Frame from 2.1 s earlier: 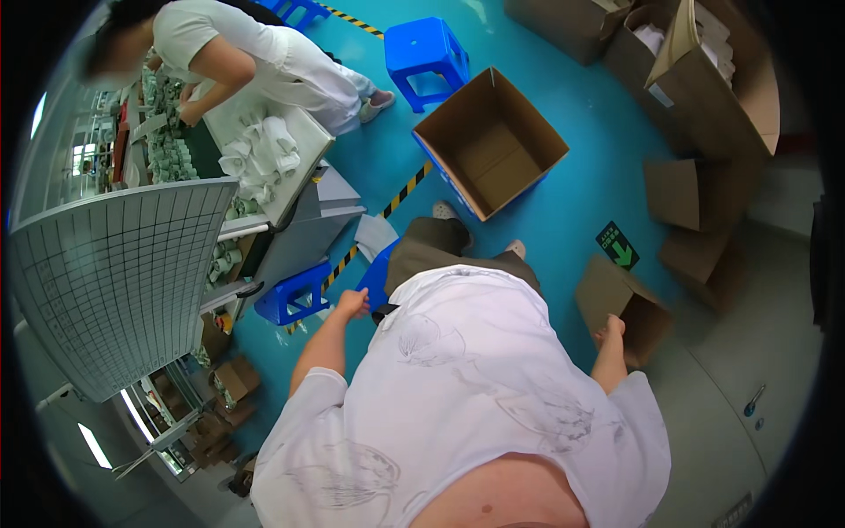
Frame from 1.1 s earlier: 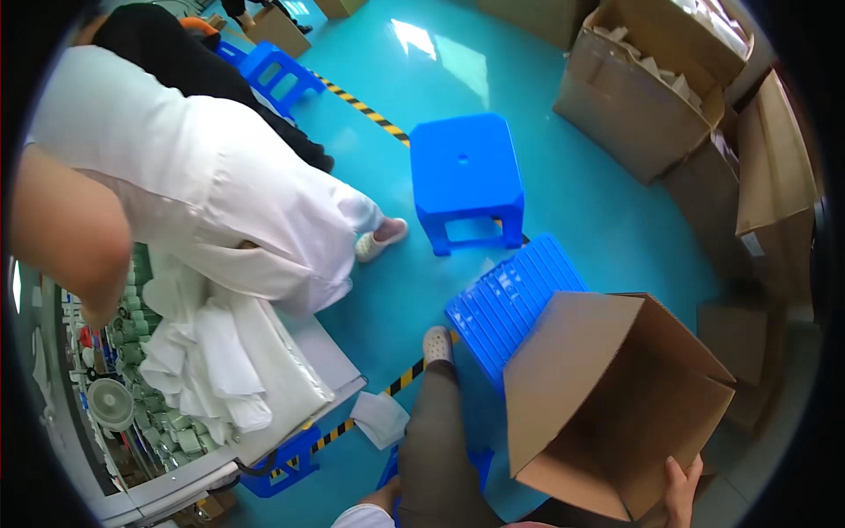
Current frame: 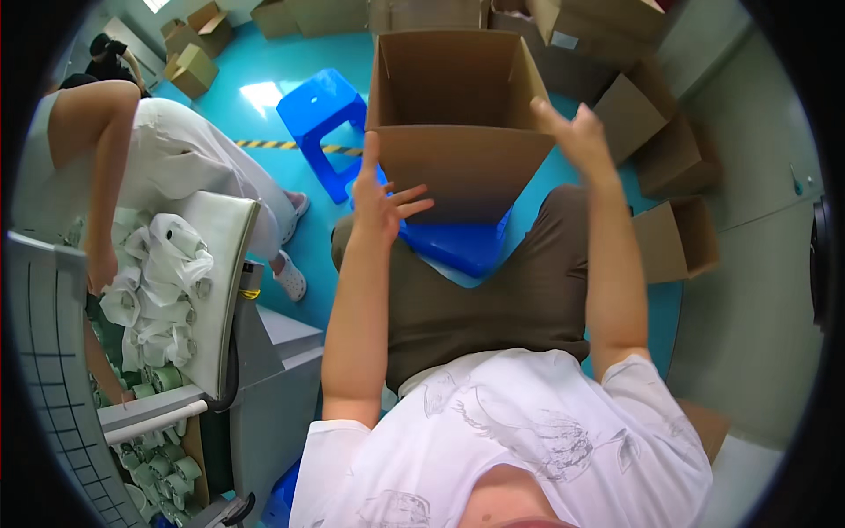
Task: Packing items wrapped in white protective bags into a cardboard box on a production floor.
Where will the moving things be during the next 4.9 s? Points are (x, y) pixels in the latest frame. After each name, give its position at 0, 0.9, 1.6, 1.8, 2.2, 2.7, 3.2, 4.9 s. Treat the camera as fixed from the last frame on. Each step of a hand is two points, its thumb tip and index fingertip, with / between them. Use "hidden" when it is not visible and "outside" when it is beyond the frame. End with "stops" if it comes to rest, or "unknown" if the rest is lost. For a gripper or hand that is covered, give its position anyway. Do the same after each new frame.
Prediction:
open cardboard box: (456, 125) (466, 110) (467, 118) (478, 121) (450, 112) (436, 116) (463, 114) (455, 133)
item in white bag: hidden hidden (184, 251) (184, 251) (184, 251) (195, 263) (239, 140) hidden
left hand: (371, 138)/(381, 161) (428, 190)/(428, 154) (441, 190)/(440, 193) (445, 183)/(443, 186) (447, 184)/(442, 159) (437, 211)/(432, 183) (443, 190)/(440, 176) (379, 262)/(380, 257)
right hand: (533, 105)/(572, 106) (519, 193)/(539, 148) (507, 194)/(511, 154) (534, 156)/(554, 122) (188, 208)/(202, 185) (195, 253)/(207, 229) (285, 172)/(288, 143) (406, 173)/(414, 177)

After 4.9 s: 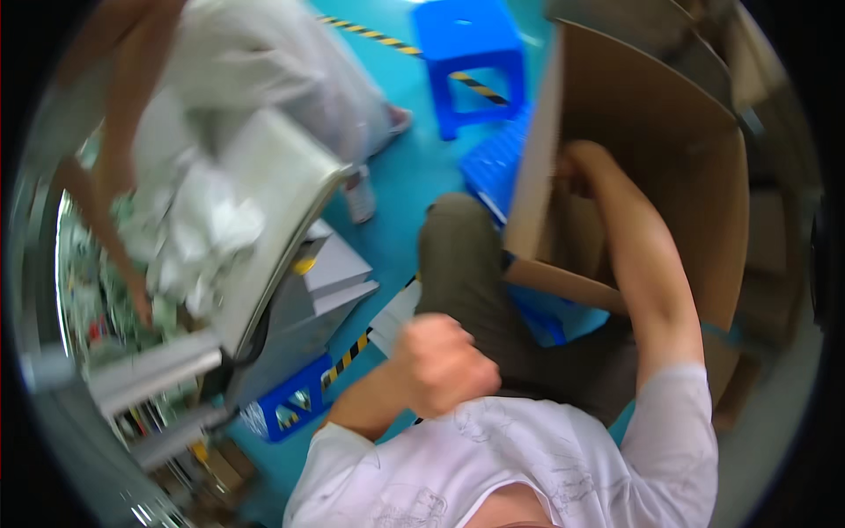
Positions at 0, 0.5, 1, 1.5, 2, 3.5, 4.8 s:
open cardboard box: (623, 178) (623, 178) (623, 178) (635, 206) (626, 197) stops
item in white bag: hidden (227, 188) (362, 227) (632, 177) (554, 201) hidden (562, 197)
left hand: (475, 358)/(479, 356) (244, 216)/(232, 229) (383, 337)/(360, 297) (582, 311)/(597, 274) (556, 307)/(573, 268) (321, 280)/(307, 272) (303, 317)/(323, 288)
right hand: (540, 165)/(545, 171) (592, 219)/(608, 208) (459, 346)/(453, 299) (636, 202)/(637, 206) (577, 208)/(572, 199) (567, 153)/(571, 159) (375, 337)/(380, 281)

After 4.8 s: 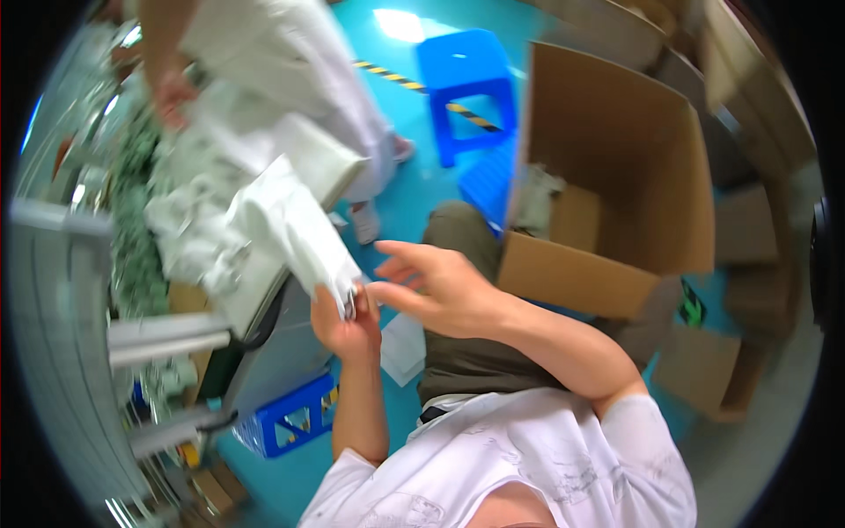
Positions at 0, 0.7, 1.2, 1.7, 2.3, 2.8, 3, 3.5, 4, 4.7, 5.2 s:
item in white bag: (301, 235) (574, 181) (560, 214) (541, 207) (554, 204) stops
item in white bag: hidden hidden hidden hidden (244, 196) (229, 192) (239, 194) (549, 248) (597, 196) (588, 217) (576, 221)
left hand: (311, 290)/(330, 269) (490, 293)/(504, 281) (361, 306)/(374, 302) (318, 275)/(316, 269) (230, 233)/(208, 233) (245, 215)/(230, 228) (253, 225)/(243, 230) (513, 301)/(512, 306) (583, 176)/(583, 226) (300, 183)/(308, 193) (283, 202)/(289, 208)
right hand: (378, 293)/(382, 253) (571, 183)/(579, 191) (545, 222)/(555, 229) (548, 206)/(552, 204) (565, 242)/(566, 236) (490, 318)/(490, 311) (459, 349)/(457, 341) (533, 298)/(522, 270) (602, 211)/(595, 166) (583, 218)/(586, 215) (559, 220)/(564, 218)

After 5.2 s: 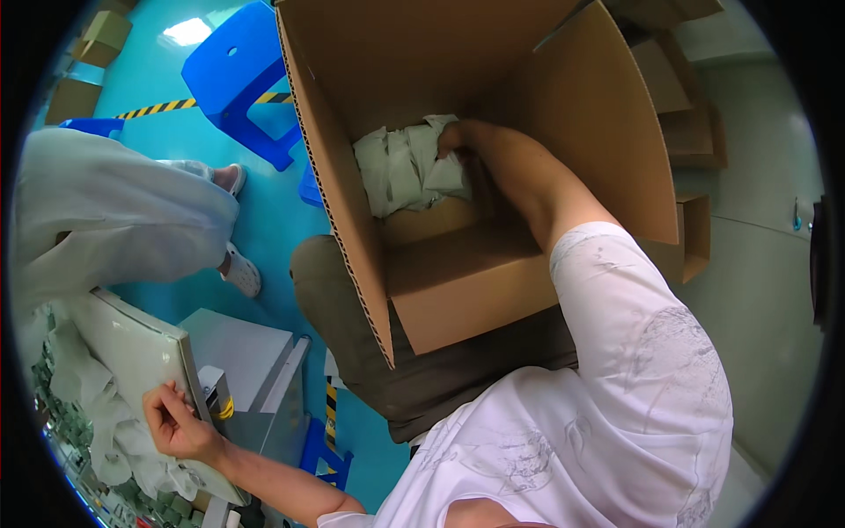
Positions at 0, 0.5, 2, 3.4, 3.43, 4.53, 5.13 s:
item in white bag: (446, 156) (433, 149) (438, 179) stops
item in white bag: hidden hidden hidden (125, 432) (126, 433) outside (511, 201)
left hand: (160, 398)/(169, 396) (150, 371)/(167, 376) (135, 467)/(146, 475) (116, 449)/(106, 444) (116, 443)/(104, 436) outside (472, 378)/(459, 365)
right hand: (427, 166)/(432, 159) (431, 145)/(433, 134) (444, 241)/(440, 218) (458, 342)/(454, 338) (461, 341)/(457, 337) (450, 474)/(435, 465) (507, 232)/(507, 240)

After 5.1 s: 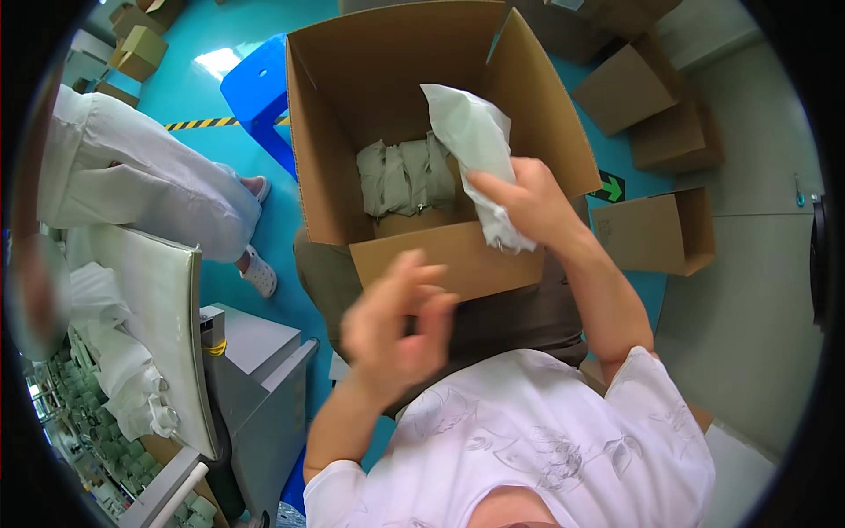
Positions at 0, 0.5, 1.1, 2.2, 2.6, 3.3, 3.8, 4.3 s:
item in white bag: (481, 158) (448, 140) (469, 159) (455, 154) stops
item in white bag: hidden hidden (119, 373) (119, 373) (119, 373) (109, 344) (380, 304) (440, 265)
left hand: (433, 289)/(410, 253) (169, 266)/(172, 271) (169, 295)/(170, 290) (154, 299)/(156, 299) (147, 360)/(143, 364) (124, 366)/(120, 364) (367, 337)/(376, 310) (443, 297)/(446, 268)
right hand: (473, 177)/(481, 194) (445, 148)/(448, 145) (468, 181)/(471, 182) (440, 268)/(427, 226) (441, 241)/(438, 214) (445, 240)/(434, 210) (389, 328)/(360, 304) (441, 267)/(422, 250)

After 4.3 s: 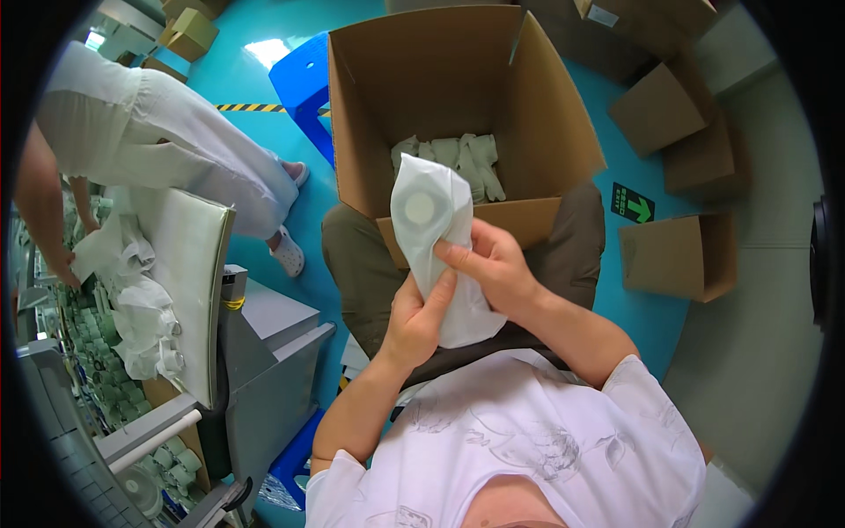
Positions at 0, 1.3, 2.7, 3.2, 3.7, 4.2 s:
item in white bag: (442, 244) (446, 205) (434, 227) hidden hidden hidden
item in white bag: hidden hidden (142, 286) (142, 286) (145, 239) (202, 282)
left hand: (443, 275)/(452, 253) (184, 246)/(190, 249) (184, 246)/(188, 247) (172, 271)/(166, 276) (156, 277)/(135, 246) (206, 286)/(207, 262)
right hand: (442, 246)/(429, 231) (458, 215)/(436, 203) (455, 219)/(453, 220) (462, 182)/(454, 171) (477, 221)/(470, 213) (398, 317)/(375, 313)

